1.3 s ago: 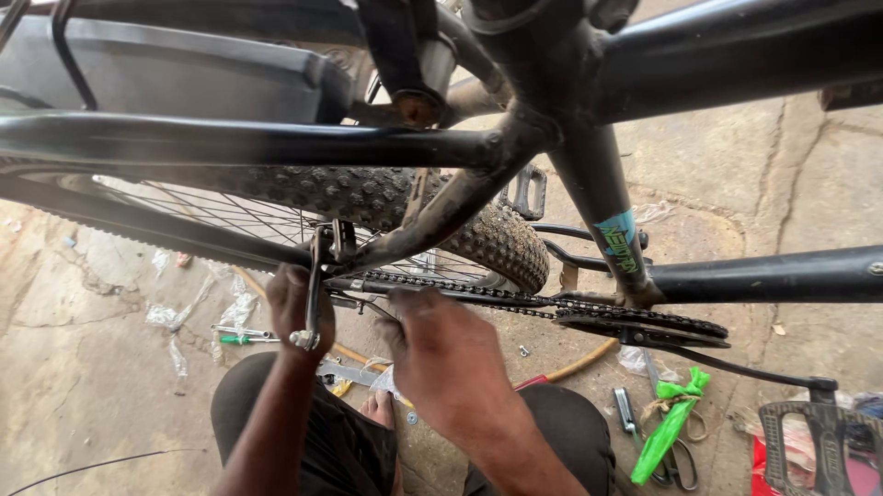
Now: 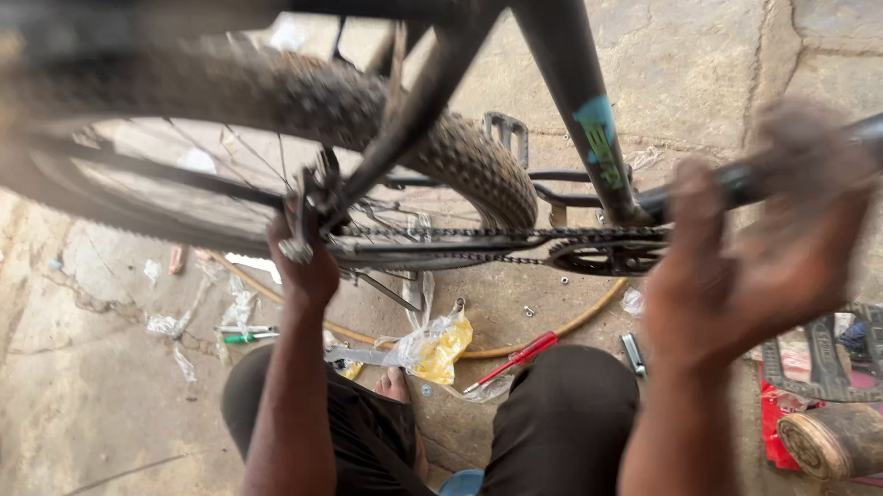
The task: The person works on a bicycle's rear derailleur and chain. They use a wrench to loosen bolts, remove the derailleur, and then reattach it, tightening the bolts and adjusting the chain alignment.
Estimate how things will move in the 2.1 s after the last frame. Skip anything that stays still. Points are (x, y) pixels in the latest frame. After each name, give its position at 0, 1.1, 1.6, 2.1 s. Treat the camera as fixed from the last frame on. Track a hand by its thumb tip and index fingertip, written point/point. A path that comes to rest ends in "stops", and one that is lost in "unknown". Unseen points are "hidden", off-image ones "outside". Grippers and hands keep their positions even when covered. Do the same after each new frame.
black bicycle: (425, 107) (384, 61) (466, 83) (507, 66)
left hand: (298, 204)/(328, 196) (288, 172)/(304, 179) (330, 167)/(337, 183) (357, 183)/(347, 175)
right hand: (667, 164)/(713, 123) (595, 99)/(591, 67) (604, 131)/(602, 123) (614, 116)/(605, 123)

